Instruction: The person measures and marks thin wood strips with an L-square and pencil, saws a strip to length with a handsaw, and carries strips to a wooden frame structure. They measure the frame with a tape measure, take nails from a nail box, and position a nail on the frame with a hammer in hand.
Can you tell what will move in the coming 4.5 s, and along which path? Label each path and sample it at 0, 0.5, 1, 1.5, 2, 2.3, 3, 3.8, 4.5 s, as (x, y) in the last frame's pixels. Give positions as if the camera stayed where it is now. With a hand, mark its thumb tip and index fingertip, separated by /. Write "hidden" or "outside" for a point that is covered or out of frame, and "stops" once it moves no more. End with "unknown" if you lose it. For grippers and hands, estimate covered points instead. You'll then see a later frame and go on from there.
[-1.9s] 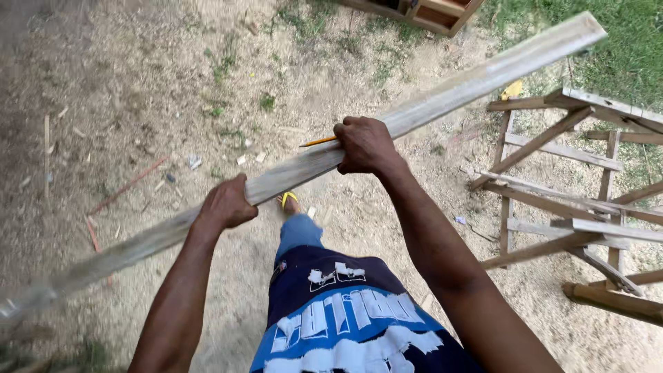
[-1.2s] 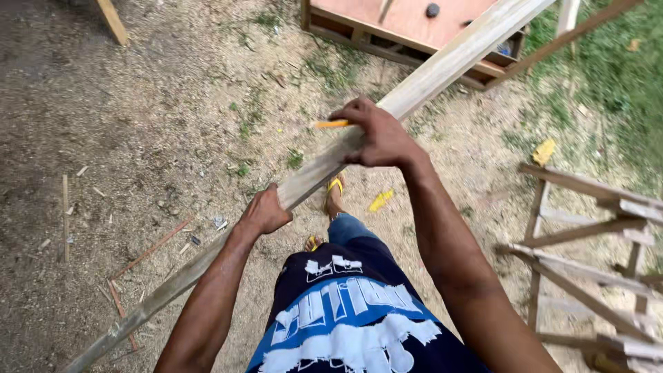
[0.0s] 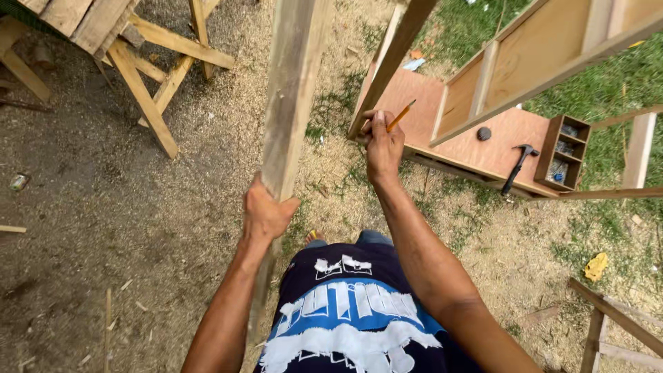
long pale wood plank: (278, 176) (313, 109) (314, 96) (315, 141) (286, 243) (284, 269) (275, 342) (257, 330) (251, 236)
yellow pencil: (401, 115) (419, 56) (419, 63) (429, 132) (420, 205) (422, 206) (390, 257) (378, 255) (354, 201)
wooden frame structure with plywood base: (471, 109) (471, 109) (471, 90) (477, 122) (480, 164) (481, 169) (467, 189) stops
left hand: (293, 198)/(276, 176) (321, 124)/(307, 114) (321, 114)/(308, 102) (318, 162)/(302, 144) (300, 263)/(280, 250) (302, 297)/(294, 290) (289, 370)/(267, 355) (238, 348)/(214, 338) (207, 254)/(196, 228)
right hand: (379, 111)/(366, 114) (382, 52)/(425, 46) (395, 62)/(410, 66) (401, 129)/(413, 128) (396, 209)/(411, 201) (397, 209)/(411, 199) (367, 254)/(373, 238) (344, 253)/(348, 260) (315, 199)/(348, 193)

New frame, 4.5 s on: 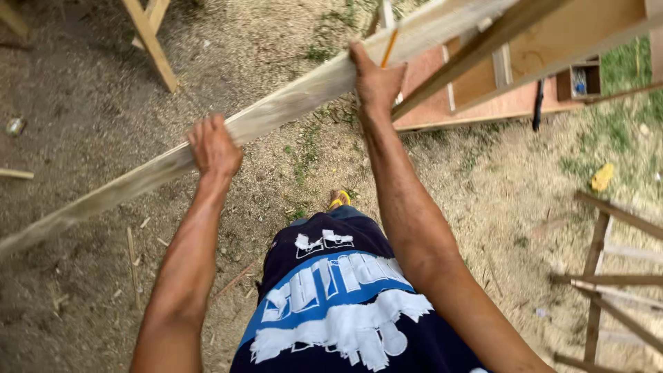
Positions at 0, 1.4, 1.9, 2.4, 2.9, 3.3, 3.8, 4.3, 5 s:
long pale wood plank: (280, 107) (302, 75) (313, 35) (341, 26) (356, 35) (350, 38) (362, 42) stops
yellow pencil: (390, 48) (430, 20) (467, 19) (486, 23) (483, 37) (475, 39) (474, 40) (478, 42) (461, 53)
left hand: (234, 138)/(220, 109) (243, 81)/(246, 90) (236, 34)/(220, 37) (272, 19)/(261, 22) (294, 24)/(285, 31) (288, 31)/(281, 36) (298, 36)/(287, 39) (305, 37)/(295, 41) (305, 39)/(292, 41)
right hand: (351, 40)/(380, 47) (390, 23)/(404, 28) (441, 7)/(416, 27) (464, 10)/(439, 31) (472, 26)/(445, 52) (467, 24)/(437, 58) (468, 33)/(432, 62) (477, 32)/(434, 56) (459, 40)/(428, 62)

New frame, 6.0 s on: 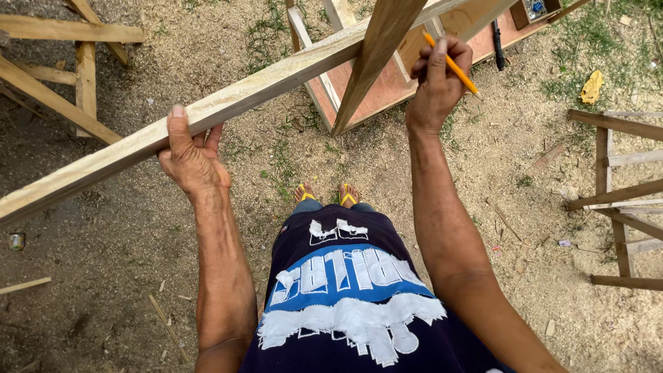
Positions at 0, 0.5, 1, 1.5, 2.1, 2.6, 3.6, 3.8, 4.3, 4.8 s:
long pale wood plank: (249, 93) (245, 96) (239, 97) (240, 100) (245, 98) (240, 93) (191, 201) (212, 264) (451, 304) outside
yellow pencil: (451, 63) (422, 56) hidden hidden hidden (429, 51) (245, 165) (291, 227) (609, 360) outside
left hand: (180, 116)/(184, 112) (180, 118)/(184, 115) (176, 120)/(180, 116) (174, 122)/(182, 118) (184, 121)/(191, 118) (171, 115)/(175, 113) (136, 248)/(158, 235) (198, 276)/(211, 290) (370, 297)/(382, 271) outside
right hand: (451, 45)/(440, 49) (424, 42)/(413, 48) (380, 46)/(374, 37) (383, 52)/(373, 39) (384, 47)/(375, 37) (430, 42)/(425, 47) (197, 195)/(216, 189) (248, 235)/(256, 227) (562, 344)/(559, 330) outside

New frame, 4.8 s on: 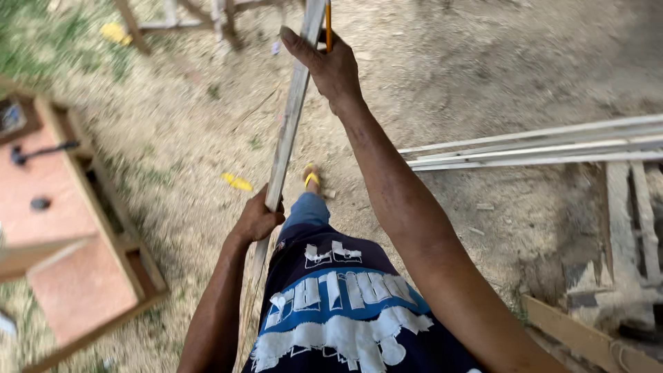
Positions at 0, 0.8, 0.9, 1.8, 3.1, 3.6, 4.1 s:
long pale wood plank: (284, 150) outside outside outside outside outside outside
yellow pencil: (328, 26) outside outside outside outside outside outside
left hand: (283, 216)/(280, 201) (440, 50)/(446, 35) (466, 30)/(467, 22) outside outside outside outside
right hand: (288, 42)/(305, 58) outside outside outside outside outside outside

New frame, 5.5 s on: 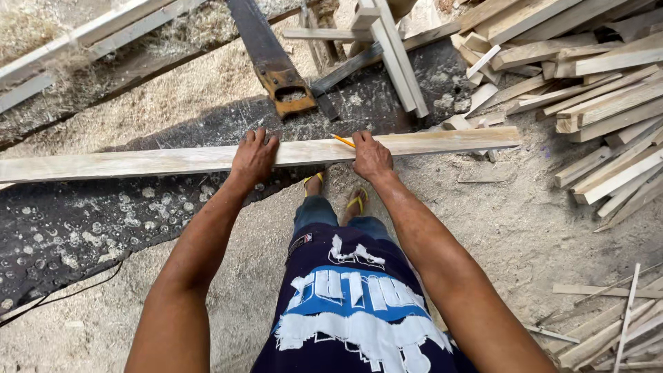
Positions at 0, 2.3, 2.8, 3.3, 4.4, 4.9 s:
long pale wood plank: (228, 159) hidden hidden (285, 149) (288, 148) (166, 169)
yellow pencil: (344, 140) (399, 194) (390, 187) (386, 181) (393, 205) (350, 167)
metal L-square: (337, 79) hidden hidden (367, 163) (367, 162) (332, 151)
right hand: (355, 160)/(354, 138) (396, 191)/(396, 183) (386, 187)/(388, 174) (380, 180)/(381, 168) (391, 206)/(391, 205) (340, 186)/(359, 160)

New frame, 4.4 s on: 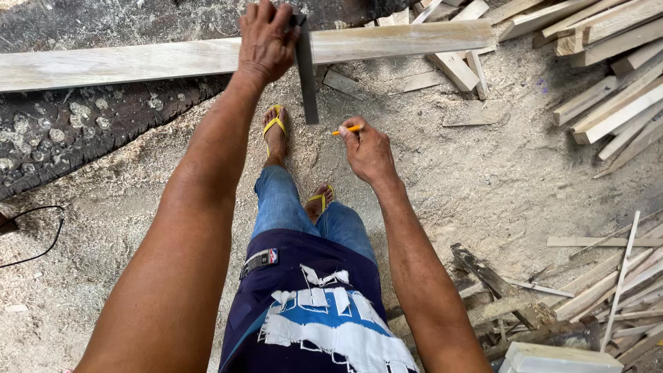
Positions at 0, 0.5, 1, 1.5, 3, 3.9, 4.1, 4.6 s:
long pale wood plank: (202, 57) (0, 74) (0, 74) (0, 74) (198, 61) outside outside outside
yellow pencil: (348, 130) (280, 71) outside outside hidden hidden hidden hidden
metal L-square: (307, 68) (247, 37) outside outside hidden hidden hidden hidden
handsaw with wooden handle: hidden outside outside outside (432, 99) (487, 45) (481, 13) outside
left hand: (301, 21)/(294, 8) (223, 3)/outside outside outside (279, 72)/(277, 32) outside outside outside
right hand: (344, 130)/(346, 131) (268, 99)/(292, 61) outside outside (430, 175)/(431, 180) (513, 89)/(514, 90) (505, 57)/(518, 51) (504, 0)/(499, 14)

